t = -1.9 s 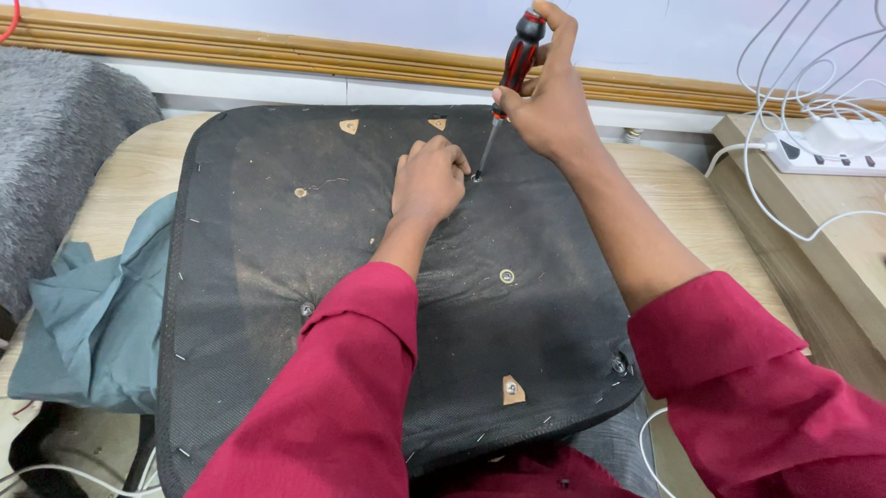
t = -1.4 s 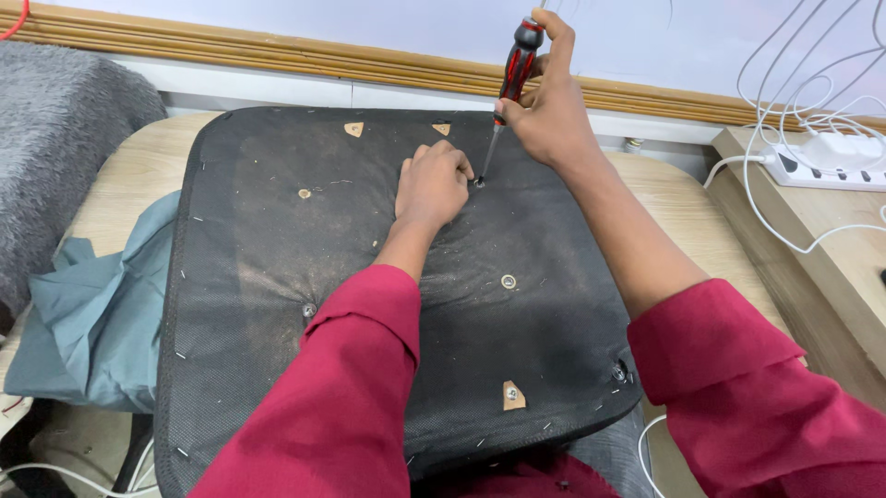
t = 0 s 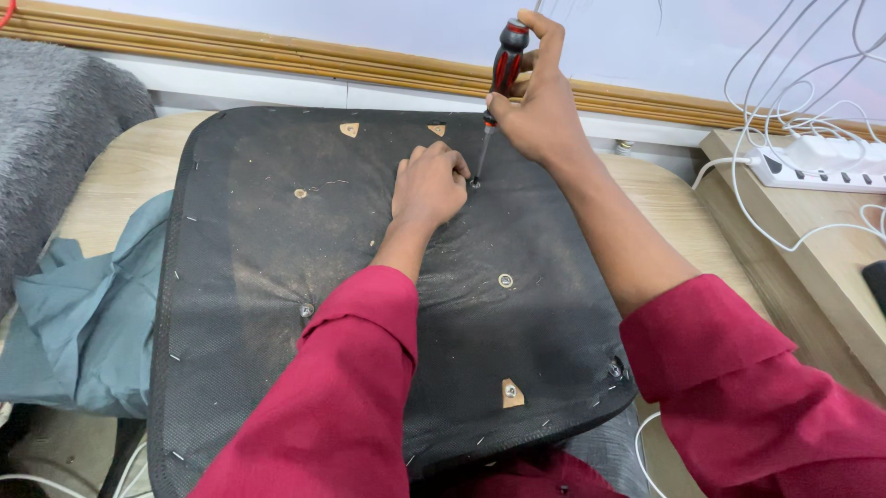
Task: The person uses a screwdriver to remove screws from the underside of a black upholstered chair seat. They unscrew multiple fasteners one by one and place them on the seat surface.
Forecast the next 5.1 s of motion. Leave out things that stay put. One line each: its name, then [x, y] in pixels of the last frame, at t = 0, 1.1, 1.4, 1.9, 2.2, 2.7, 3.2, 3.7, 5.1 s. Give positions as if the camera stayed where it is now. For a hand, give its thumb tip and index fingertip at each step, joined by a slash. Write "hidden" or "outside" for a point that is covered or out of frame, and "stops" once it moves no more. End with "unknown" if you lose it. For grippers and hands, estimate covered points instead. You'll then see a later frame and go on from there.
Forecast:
red and black screwdriver: [500, 91] [499, 91] [509, 93] [508, 91] [517, 90] [518, 91] [506, 90] [497, 91] [508, 91]
left hand: [456, 174]/[465, 178] [481, 184]/[468, 179] [480, 185]/[471, 179] stops
right hand: [495, 99]/[529, 12] [497, 93]/[515, 15] [496, 85]/[536, 21] [502, 99]/[536, 17] [502, 95]/[550, 17] [508, 104]/[558, 14] [501, 104]/[537, 16] [491, 110]/[520, 16] [504, 110]/[534, 25]

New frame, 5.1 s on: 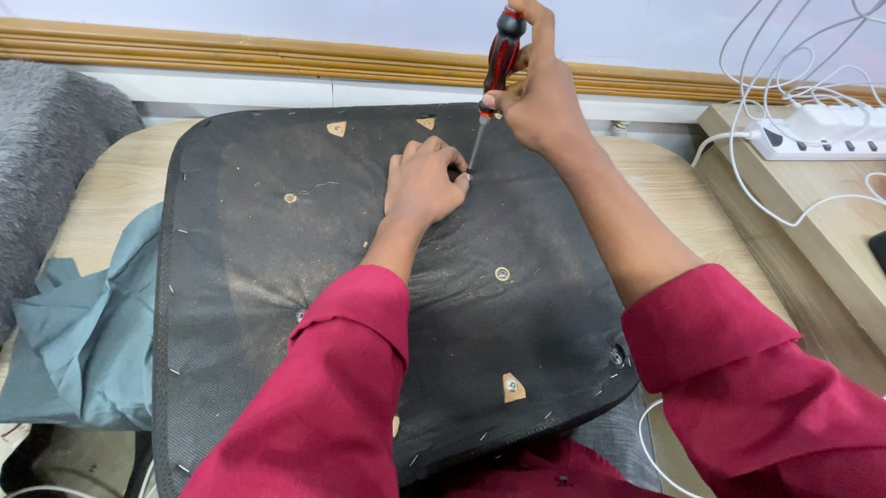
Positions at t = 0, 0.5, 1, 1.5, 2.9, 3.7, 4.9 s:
right hand: [493, 100]/[519, 12] [491, 96]/[529, 9] [501, 93]/[543, 11] [491, 92]/[518, 5] [492, 94]/[519, 4] [491, 72]/outside [496, 69]/outside

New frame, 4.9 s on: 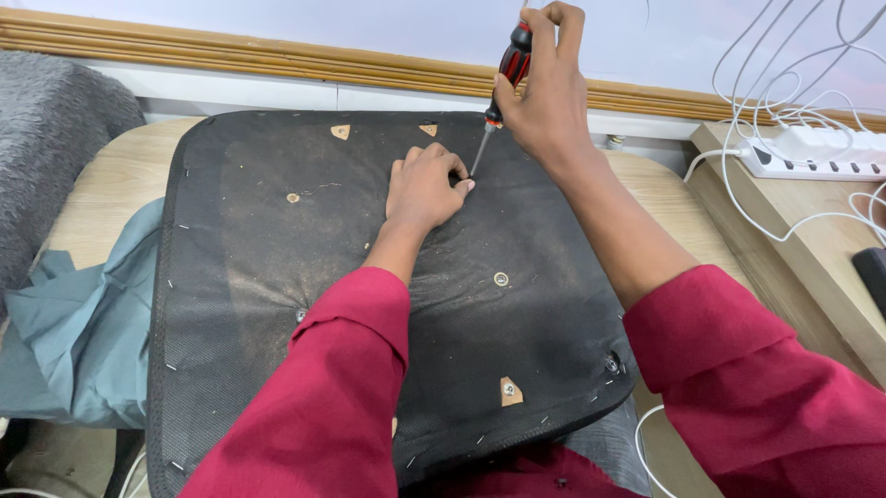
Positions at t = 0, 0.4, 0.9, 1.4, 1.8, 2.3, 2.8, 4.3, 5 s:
right hand: [501, 78]/[527, 10] [489, 79]/[515, 17] [486, 97]/[516, 7] [495, 101]/[529, 19] [491, 108]/[528, 24] [483, 108]/[512, 20] [480, 113]/[515, 20] [489, 115]/[520, 18] [493, 106]/[546, 18]

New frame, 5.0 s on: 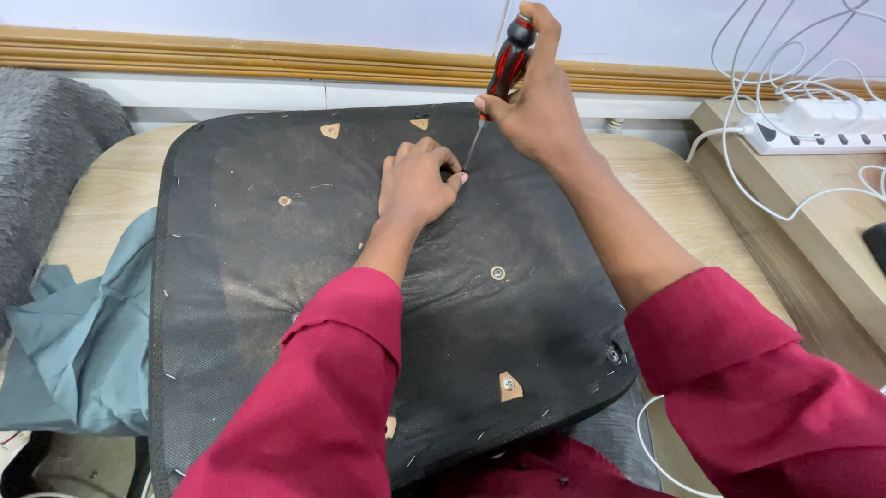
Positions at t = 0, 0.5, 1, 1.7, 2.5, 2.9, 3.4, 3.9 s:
red and black screwdriver: [500, 86] [489, 80] [483, 80] [517, 196] [540, 189] [583, 195] [585, 197] [544, 210]
right hand: [482, 100]/[530, 7] [486, 101]/[515, 8] [474, 92]/[507, 5] [505, 172]/[533, 131] [544, 156]/[579, 129] [609, 153]/[595, 158] [605, 149]/[589, 158] [541, 157]/[545, 144]

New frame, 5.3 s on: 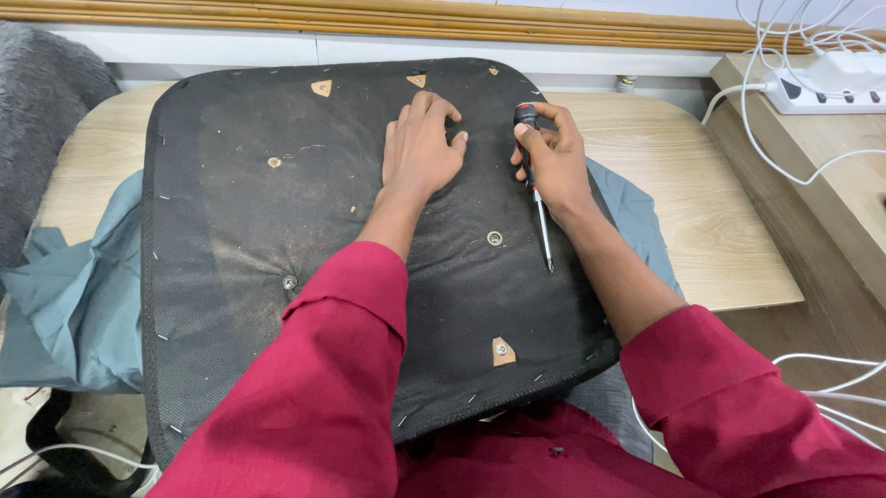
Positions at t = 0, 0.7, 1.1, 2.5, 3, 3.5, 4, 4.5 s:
left hand: [461, 136]/[455, 121] [460, 133]/[455, 131] [464, 134]/[456, 127] [458, 132]/[463, 116] [458, 137]/[466, 110] [465, 142]/[475, 115] [455, 142]/[479, 107] [462, 140]/[475, 125]

